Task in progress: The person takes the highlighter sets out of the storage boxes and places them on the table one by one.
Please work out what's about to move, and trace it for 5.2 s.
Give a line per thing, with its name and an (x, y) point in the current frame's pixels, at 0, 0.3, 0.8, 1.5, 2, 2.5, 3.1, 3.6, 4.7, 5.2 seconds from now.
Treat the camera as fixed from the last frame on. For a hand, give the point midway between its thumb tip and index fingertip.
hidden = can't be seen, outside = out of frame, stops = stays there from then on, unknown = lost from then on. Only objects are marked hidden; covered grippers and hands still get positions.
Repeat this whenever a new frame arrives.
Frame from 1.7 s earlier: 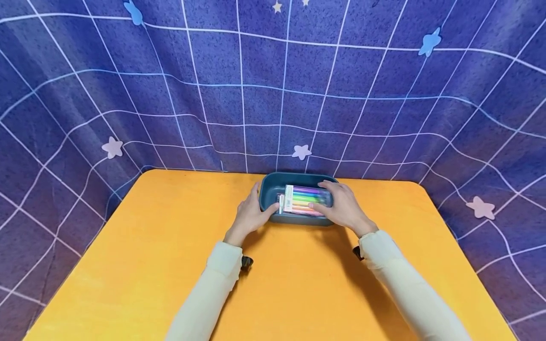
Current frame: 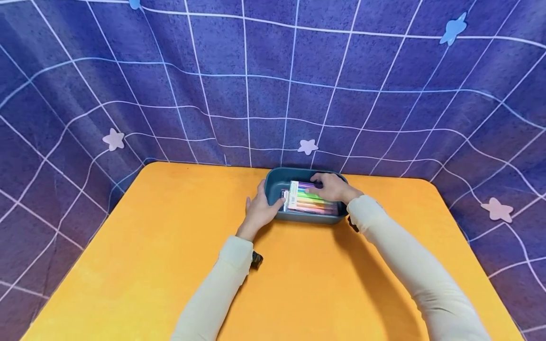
clear pack of rainbow highlighters: (312, 199) (311, 198) (313, 198) (313, 198) (314, 198) (315, 197) (314, 195) (315, 193) stops

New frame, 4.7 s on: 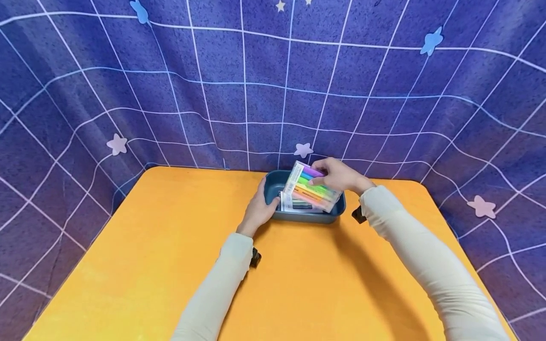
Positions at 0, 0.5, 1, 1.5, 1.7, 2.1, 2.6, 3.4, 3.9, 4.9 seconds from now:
clear pack of rainbow highlighters: (312, 188) (311, 190) (308, 196) (307, 199) (307, 199) (307, 204) (306, 211) (305, 223) (303, 232) (301, 238)
right hand: (305, 182) (305, 184) (301, 190) (301, 193) (301, 193) (301, 198) (302, 206) (299, 213) (299, 221) (298, 226)

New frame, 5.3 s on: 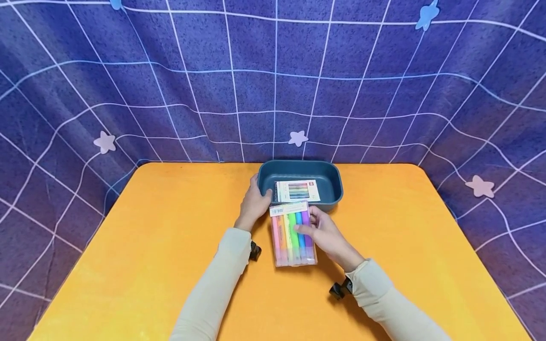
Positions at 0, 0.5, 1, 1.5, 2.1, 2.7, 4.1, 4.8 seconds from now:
clear pack of rainbow highlighters: (293, 234) (291, 237) (286, 240) stops
right hand: (292, 220) (289, 224) (285, 228) (285, 228) (284, 227) (283, 225) (293, 229) (297, 231)

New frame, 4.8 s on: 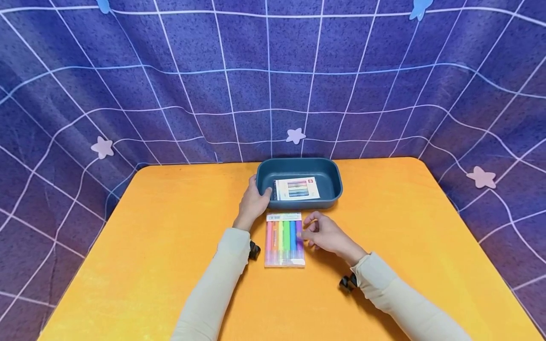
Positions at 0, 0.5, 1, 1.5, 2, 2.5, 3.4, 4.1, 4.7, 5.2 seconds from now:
right hand: (296, 230) (296, 227) (296, 225) (299, 219) (298, 208) (297, 198) (289, 184) (286, 180) (283, 176) (281, 174)

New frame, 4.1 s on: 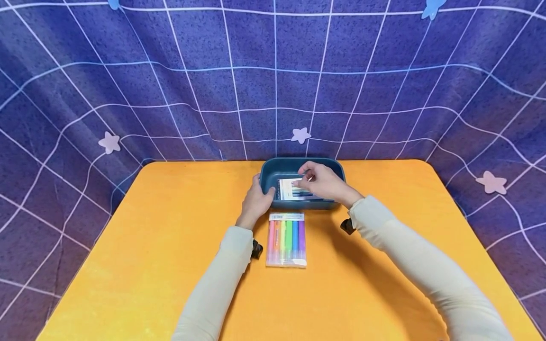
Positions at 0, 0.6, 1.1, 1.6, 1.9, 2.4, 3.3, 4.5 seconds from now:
right hand: (291, 180) (287, 176) (285, 174) (280, 172) (276, 172) (281, 172) (283, 174) (286, 188)

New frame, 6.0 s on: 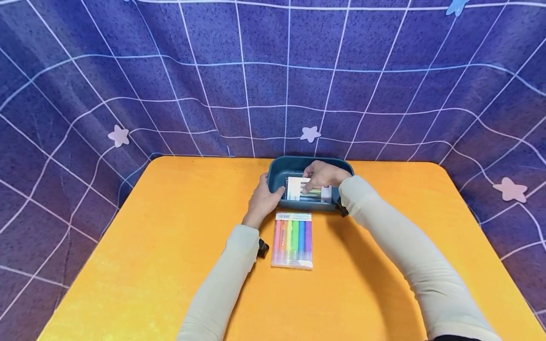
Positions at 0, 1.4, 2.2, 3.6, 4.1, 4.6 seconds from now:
white box of highlighters: (309, 190) (313, 188) (315, 185) stops
right hand: (297, 185) (298, 186) (303, 182) (303, 178) stops

